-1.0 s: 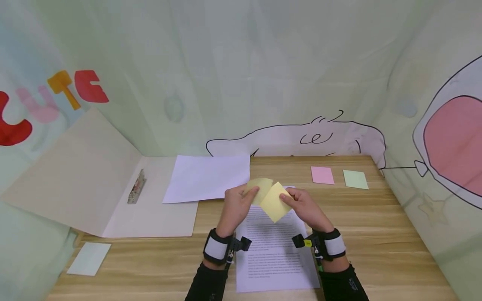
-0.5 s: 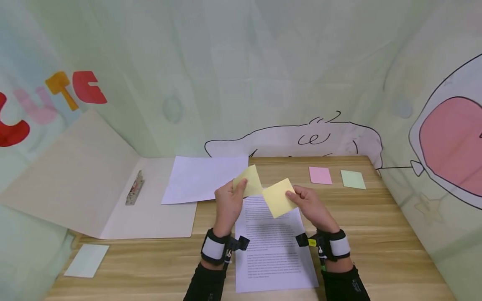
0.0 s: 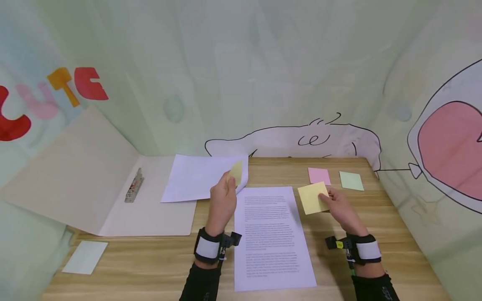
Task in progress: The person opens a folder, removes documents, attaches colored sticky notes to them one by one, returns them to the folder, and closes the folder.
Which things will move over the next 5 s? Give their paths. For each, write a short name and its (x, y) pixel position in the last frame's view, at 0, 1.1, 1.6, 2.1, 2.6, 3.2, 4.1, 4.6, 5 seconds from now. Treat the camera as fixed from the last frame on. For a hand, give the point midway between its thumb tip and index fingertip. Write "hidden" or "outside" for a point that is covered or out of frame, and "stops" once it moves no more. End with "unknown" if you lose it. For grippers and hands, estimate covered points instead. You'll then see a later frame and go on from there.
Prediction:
yellow sticky note pad: (313, 198) (329, 207) stops
yellow sticky note: (236, 173) (257, 208) (259, 210) (262, 213) (258, 209) stops
left hand: (226, 175) (242, 209) (243, 209) (246, 210) (241, 213) (241, 217) (244, 221) stops
right hand: (309, 193) (329, 206) (289, 197) (255, 209) (254, 204) (250, 201) (249, 201) (244, 200) (244, 199)

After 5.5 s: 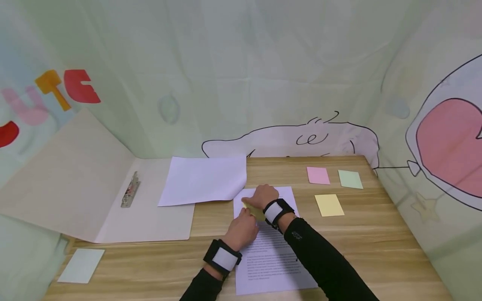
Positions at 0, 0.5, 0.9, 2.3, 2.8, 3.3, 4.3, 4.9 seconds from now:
gray sticky note pad: (81, 266) (81, 266) (81, 266) (81, 266) (90, 258) (95, 259) (122, 268) (210, 228)
left hand: (246, 223) (246, 223) (247, 223) (128, 240) (96, 253) (97, 254) (125, 252) (205, 212)
right hand: (242, 200) (247, 199) (254, 199) (261, 200) (261, 200) (261, 199) (260, 199) (264, 202)

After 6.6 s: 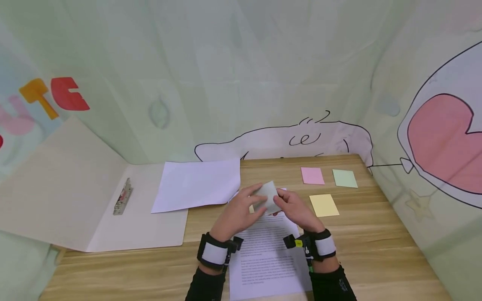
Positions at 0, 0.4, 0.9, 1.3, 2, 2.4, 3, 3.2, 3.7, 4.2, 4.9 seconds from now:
gray sticky note pad: (267, 198) (267, 198) (266, 203) (267, 202) (267, 200) (268, 199) (293, 198) (311, 199) (348, 202) (355, 205) (354, 208)
gray sticky note: hidden hidden (262, 192) (260, 191) (257, 189) (250, 186) (242, 185) (246, 198) (252, 213) (255, 214) (263, 222)
left hand: (258, 202) (257, 198) (253, 193) (251, 191) (249, 190) (242, 186) (233, 186) (238, 196) (242, 209) (243, 212) (246, 220)
right hand: (258, 195) (255, 199) (256, 196) (258, 197) (261, 196) (262, 195) (287, 195) (305, 193) (343, 199) (351, 206) (350, 208)

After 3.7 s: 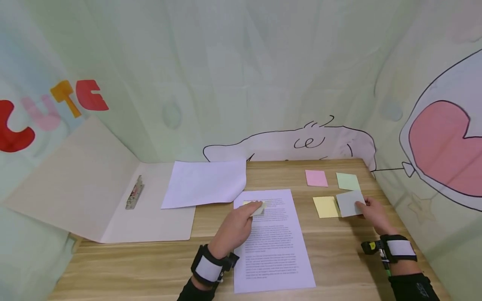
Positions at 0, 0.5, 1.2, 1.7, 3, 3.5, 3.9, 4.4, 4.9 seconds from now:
gray sticky note: (258, 210) (260, 211) (267, 219) (278, 235) (277, 249) (279, 250) stops
left hand: (248, 205) (248, 208) (251, 216) (260, 232) (259, 256) (261, 257) (261, 260) (263, 263) (263, 265)
right hand: (346, 201) (353, 208) (353, 210) (280, 225) (271, 240) (272, 240) (269, 240) (261, 236) (263, 235)

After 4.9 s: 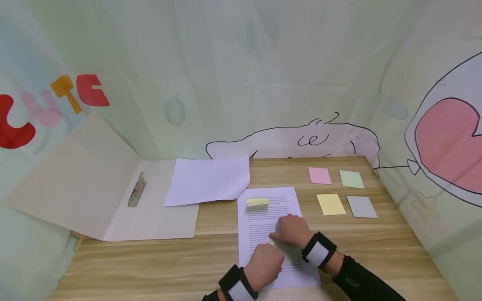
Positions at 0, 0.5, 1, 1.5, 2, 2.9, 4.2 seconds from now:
printed sheet with pink and green notes: (209, 180) (209, 180) (209, 180) (209, 180) (209, 180) (212, 177) (269, 205)
left hand: (268, 263) (268, 263) (265, 257) (215, 209) (190, 193) (182, 175) (237, 211)
right hand: (267, 232) (281, 232) (287, 233) (290, 259) (294, 265) (293, 264) (291, 258)

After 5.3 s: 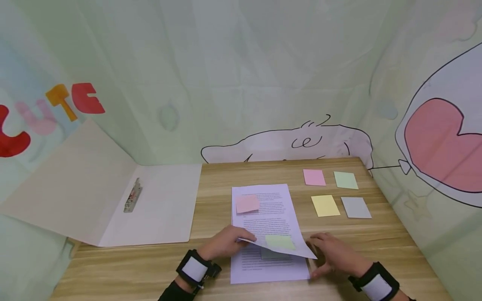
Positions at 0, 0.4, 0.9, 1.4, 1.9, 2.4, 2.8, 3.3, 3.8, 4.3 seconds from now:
printed sheet with pink and green notes: (267, 227) (266, 229) (265, 230) (266, 230) (266, 230) (266, 230) (268, 228) (269, 227) (269, 215) (262, 203)
left hand: (244, 241) (243, 252) (246, 260) (237, 229) (225, 214) (223, 210) (240, 214) (241, 215) (236, 206) (229, 197)
right hand: (298, 257) (292, 255) (282, 256) (282, 258) (282, 258) (283, 258) (282, 255) (283, 236) (282, 219) (275, 205)

